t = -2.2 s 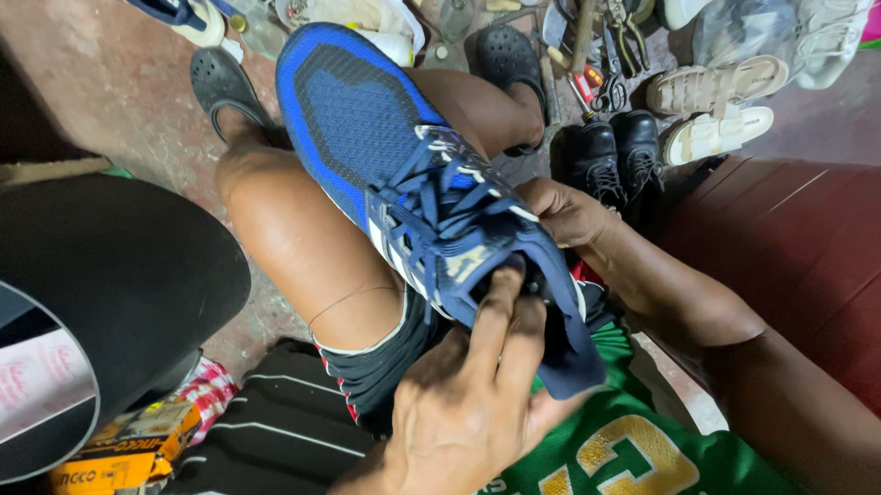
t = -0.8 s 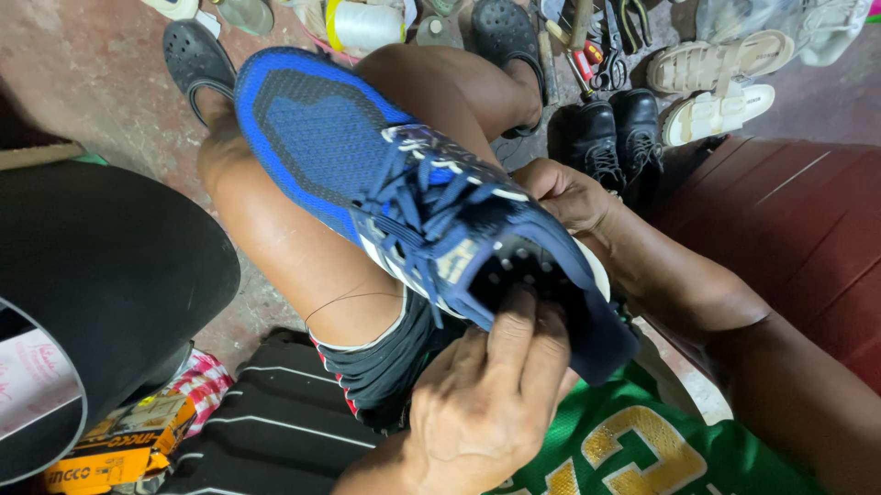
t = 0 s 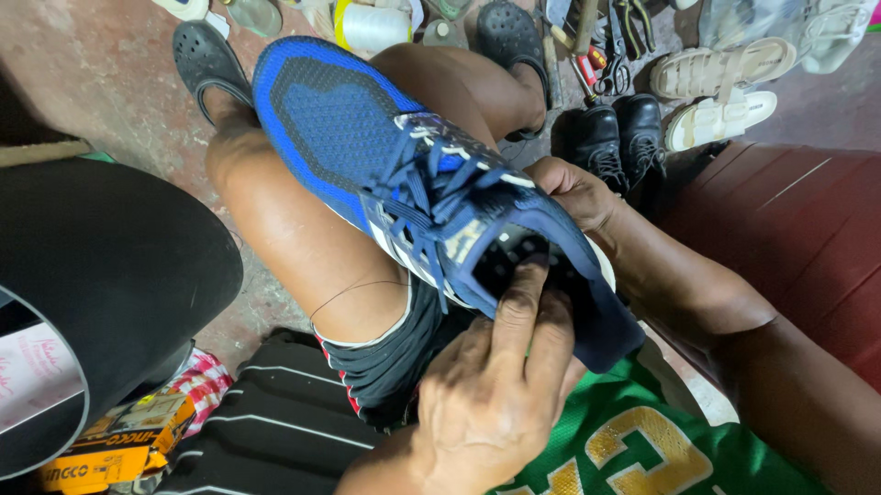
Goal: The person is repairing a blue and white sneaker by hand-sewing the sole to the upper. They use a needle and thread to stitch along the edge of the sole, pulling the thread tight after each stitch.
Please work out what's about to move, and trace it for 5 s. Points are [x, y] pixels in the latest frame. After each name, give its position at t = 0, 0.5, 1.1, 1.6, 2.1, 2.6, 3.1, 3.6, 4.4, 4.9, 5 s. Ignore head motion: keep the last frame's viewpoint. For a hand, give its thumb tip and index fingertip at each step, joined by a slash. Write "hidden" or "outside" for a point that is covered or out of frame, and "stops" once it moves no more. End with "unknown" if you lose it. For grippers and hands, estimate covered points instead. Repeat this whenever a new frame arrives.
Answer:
blue and white sneaker: [434, 199] [438, 205] [433, 220] [421, 221] [391, 234] [399, 238] [406, 235] [416, 235] [410, 236] [389, 248] [385, 252]
thin black thread: [351, 287] [341, 293] [379, 307] [363, 302] [330, 307] [334, 299] [333, 298] [334, 301] [324, 303] stops
left hand: [576, 353]/[556, 292] [574, 367]/[555, 320] [576, 334]/[577, 300] [537, 377]/[534, 315] [459, 314]/[452, 306] [458, 317]/[456, 310] [461, 315]/[453, 304] [467, 314]/[464, 307] [469, 314]/[463, 299] [442, 350]/[426, 322] [415, 363]/[395, 313]
right hand: [541, 209]/[528, 227] [553, 207]/[541, 219] [548, 214]/[537, 225] [532, 235]/[519, 242] [509, 305]/[497, 280] [512, 304]/[497, 285] [508, 306]/[535, 275] [514, 300]/[541, 269] [510, 292]/[541, 266] [547, 263]/[521, 257] [534, 304]/[498, 290]

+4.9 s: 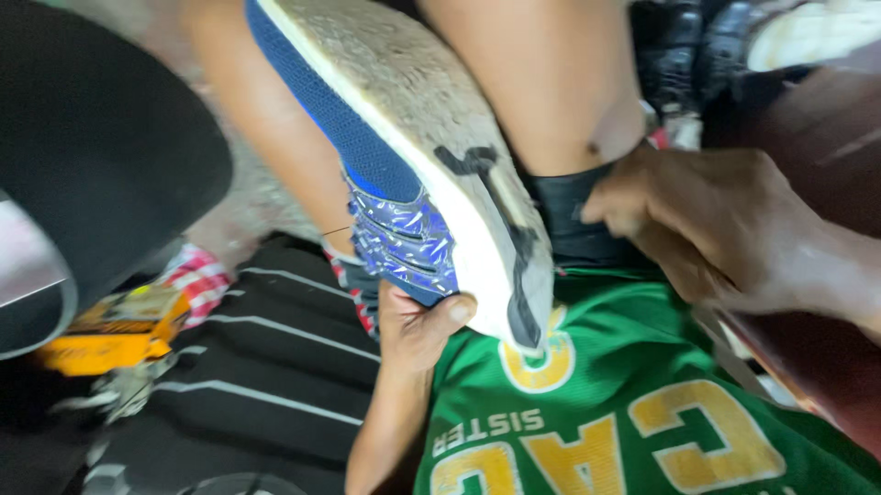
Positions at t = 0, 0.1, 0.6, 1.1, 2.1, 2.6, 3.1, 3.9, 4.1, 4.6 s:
blue and white sneaker: [420, 172] [414, 176] [412, 191] [400, 190] [423, 188] [417, 186] [420, 182] [441, 186] [450, 187] [461, 186]
thin black thread: [336, 231] [334, 232] [325, 239] [317, 245] [334, 237] [338, 238] [342, 235] [348, 247] [356, 249] [343, 246]
left hand: [473, 300]/[456, 265] [439, 310]/[419, 250] [413, 328]/[416, 236] [451, 319]/[432, 255] [462, 312]/[454, 239] [493, 308]/[483, 271] [504, 299]/[495, 276] [509, 307]/[504, 272] [513, 306]/[498, 266] [514, 336]/[481, 278]
right hand: [629, 213]/[597, 202] [604, 262]/[563, 240] [548, 334]/[488, 314] [606, 319]/[518, 285] [579, 286]/[515, 279] [621, 306]/[537, 258] [579, 300]/[536, 255] [568, 284]/[564, 263] [556, 297]/[549, 274] [567, 274]/[567, 246]

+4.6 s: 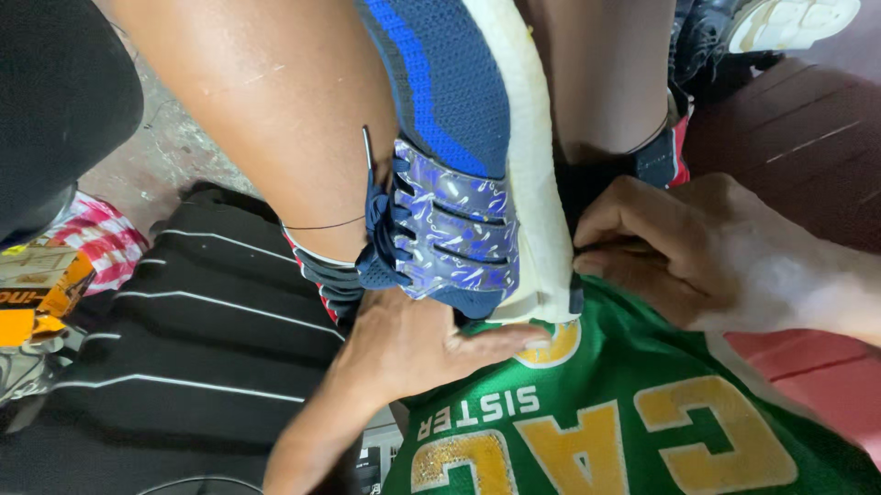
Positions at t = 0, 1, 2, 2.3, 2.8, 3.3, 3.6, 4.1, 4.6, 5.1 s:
blue and white sneaker: [475, 162] [452, 161] [445, 162] [448, 155] [464, 157] [450, 155] [454, 153] [440, 152] [432, 139] [442, 143]
sewing awl needle: hidden hidden hidden hidden [596, 231] [635, 180] [626, 196] [611, 225] [593, 257] [635, 255]
thin black thread: [324, 227] [312, 217] [314, 223] [315, 220] [321, 224] [315, 247] [362, 252] [445, 261] [537, 272] [570, 290]
left hand: [528, 340]/[488, 270] [452, 263]/[463, 271] [452, 272]/[459, 284] [450, 278]/[456, 290] [462, 281]/[465, 269] [460, 314]/[448, 279] [469, 344]/[466, 341] [596, 266]/[597, 248] [505, 272]/[497, 221] [587, 310]/[607, 193]
right hand: [594, 274]/[594, 243] [590, 263]/[572, 237] [577, 278]/[574, 231] [573, 276]/[609, 242] [575, 258]/[654, 220] [639, 186]/[720, 157] [634, 228]/[702, 179] [625, 278]/[669, 217] [566, 295]/[560, 284] [594, 295]/[584, 279]

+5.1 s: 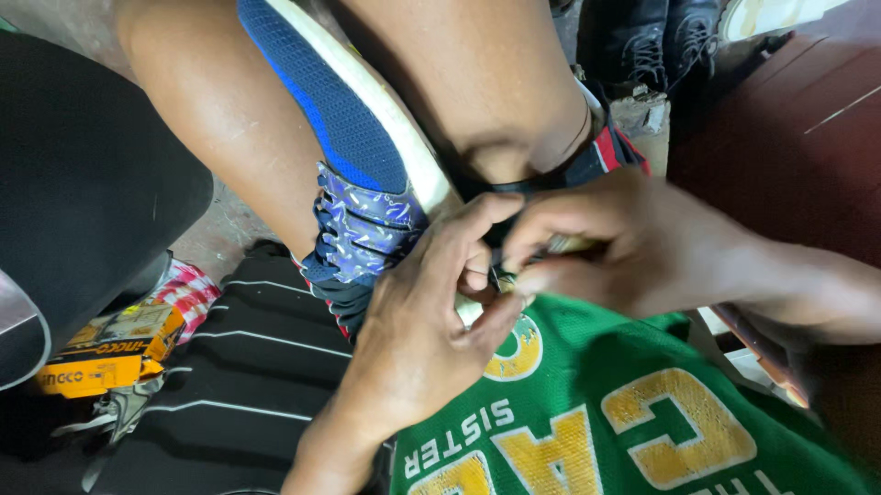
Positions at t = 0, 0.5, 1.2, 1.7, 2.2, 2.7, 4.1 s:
blue and white sneaker: [372, 172] [372, 167] [377, 161] [398, 171] [402, 174] [401, 180] [399, 189]
sewing awl needle: [564, 245] [554, 253] [541, 264] [546, 238] [538, 242] [527, 248] hidden
thin black thread: [504, 282] [523, 296] [526, 289] [552, 223] [549, 225] [309, 286] hidden
left hand: [521, 298]/[507, 193] [526, 301]/[480, 174] [519, 299]/[494, 194] [398, 295]/[398, 291] [345, 325]/[363, 332] [328, 301]/[299, 340] [406, 310]/[407, 301]
right hand: [530, 285]/[525, 272] [533, 243]/[501, 219] [540, 305]/[496, 238] [521, 305]/[500, 202] [495, 299]/[480, 198] [488, 300]/[474, 203] [558, 255]/[579, 248]

